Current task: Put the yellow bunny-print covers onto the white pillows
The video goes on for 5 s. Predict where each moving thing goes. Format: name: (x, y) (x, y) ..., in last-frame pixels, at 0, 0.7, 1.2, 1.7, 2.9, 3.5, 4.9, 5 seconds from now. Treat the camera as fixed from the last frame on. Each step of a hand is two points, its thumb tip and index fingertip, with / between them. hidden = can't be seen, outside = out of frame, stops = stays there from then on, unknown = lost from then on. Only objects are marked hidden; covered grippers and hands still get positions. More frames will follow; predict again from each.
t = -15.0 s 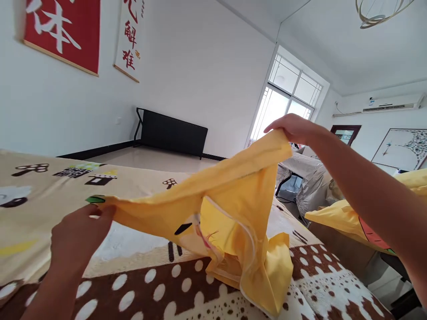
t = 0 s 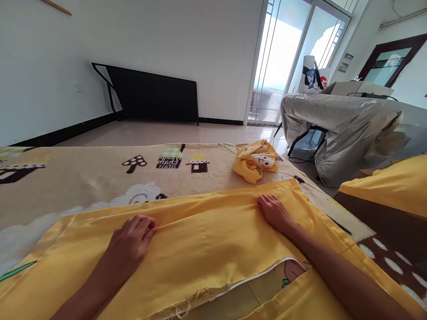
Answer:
yellow bunny-print pillow cover: (213, 262) (214, 276) (215, 261) (221, 262) outside outside (191, 286) (187, 287)
left hand: (155, 227)/(153, 230) (201, 229)/(203, 225) (197, 222)/(203, 217) (200, 225)/(204, 209) unknown
right hand: (260, 203)/(259, 206) (228, 221)/(227, 221) (220, 220)/(219, 221) (209, 219)/(205, 210) outside unknown

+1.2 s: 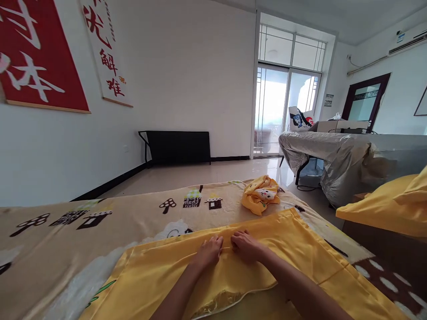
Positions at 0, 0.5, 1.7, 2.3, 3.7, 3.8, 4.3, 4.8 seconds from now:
yellow bunny-print pillow cover: (234, 280) (238, 282) outside outside (217, 302) (214, 302) (222, 294) (237, 287)
right hand: (235, 247)/(235, 248) (227, 245)/(224, 238) outside unknown

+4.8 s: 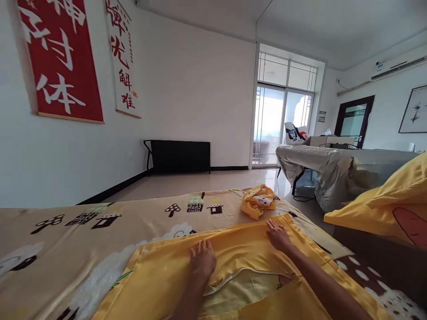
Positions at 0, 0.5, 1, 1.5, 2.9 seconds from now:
yellow bunny-print pillow cover: (237, 276) (241, 264) (238, 275) (243, 284) (240, 302)
left hand: (209, 252)/(209, 242) (177, 254)/(175, 243) (230, 251)/(229, 240) (193, 261)/(193, 254) (235, 279)/(238, 276)
right hand: (267, 233)/(264, 225) (271, 231)/(270, 222) (241, 250)/(235, 242) (276, 247)/(271, 242) (242, 280)/(237, 272)

